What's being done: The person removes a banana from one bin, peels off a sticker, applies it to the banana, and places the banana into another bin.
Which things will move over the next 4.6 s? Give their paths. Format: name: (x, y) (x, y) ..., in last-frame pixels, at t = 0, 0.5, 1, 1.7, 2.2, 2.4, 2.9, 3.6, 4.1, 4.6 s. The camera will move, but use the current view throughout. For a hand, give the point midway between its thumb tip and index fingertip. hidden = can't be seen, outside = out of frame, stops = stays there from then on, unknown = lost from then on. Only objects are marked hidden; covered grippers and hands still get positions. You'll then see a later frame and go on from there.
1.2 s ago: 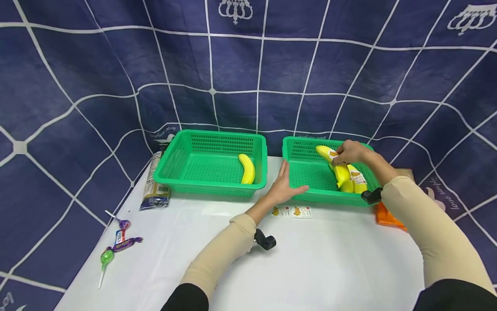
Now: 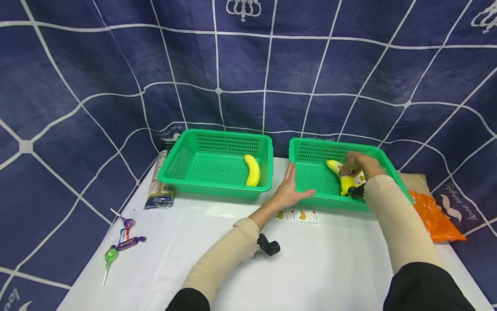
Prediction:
right hand: (343, 175) (341, 178) (338, 179) (338, 177) (339, 170) (338, 167) (335, 171) (338, 176) (333, 176) (332, 179)

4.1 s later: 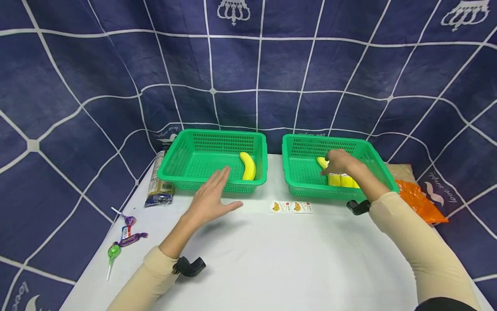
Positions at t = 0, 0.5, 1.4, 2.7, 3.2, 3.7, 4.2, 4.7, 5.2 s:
left hand: (232, 187) (169, 164) (168, 166) unknown
right hand: (322, 168) (322, 171) (303, 166) (240, 151) (239, 148) (240, 152) (241, 161) (241, 163) (240, 157)

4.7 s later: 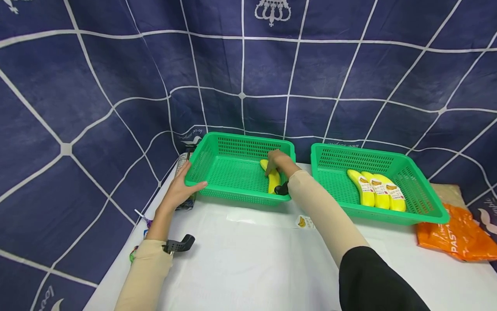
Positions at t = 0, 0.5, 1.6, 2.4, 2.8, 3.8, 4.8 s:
yellow banana: (273, 176) (272, 173) (279, 165) (294, 166) (307, 180) (324, 250) (318, 272)
right hand: (266, 170) (266, 164) (272, 155) (287, 156) (302, 169) (317, 239) (308, 260)

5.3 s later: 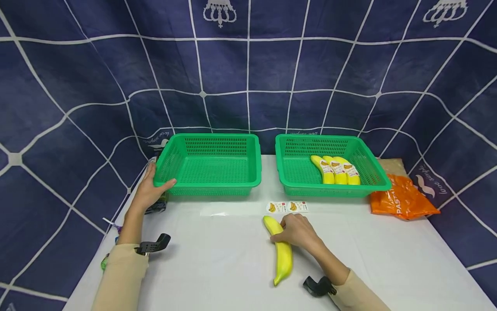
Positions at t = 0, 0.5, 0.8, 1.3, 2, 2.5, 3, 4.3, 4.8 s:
left hand: (157, 171) (208, 192) (244, 218) (259, 223) unknown
right hand: (275, 240) (275, 240) (274, 240) (274, 238) (273, 238) (278, 228) (280, 220) (266, 211) (269, 207)

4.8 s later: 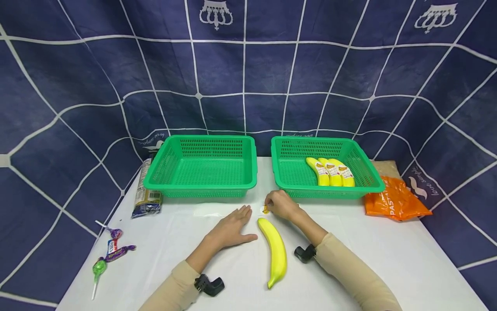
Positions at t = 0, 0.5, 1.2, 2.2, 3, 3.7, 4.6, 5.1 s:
white sticker with banana picture: (267, 209) (266, 209) (273, 209) (280, 210) (282, 213) (279, 222) (276, 239) (276, 241)
right hand: (264, 208) (265, 208) (271, 208) (279, 205) (282, 207) (281, 218) (278, 236) (277, 238)

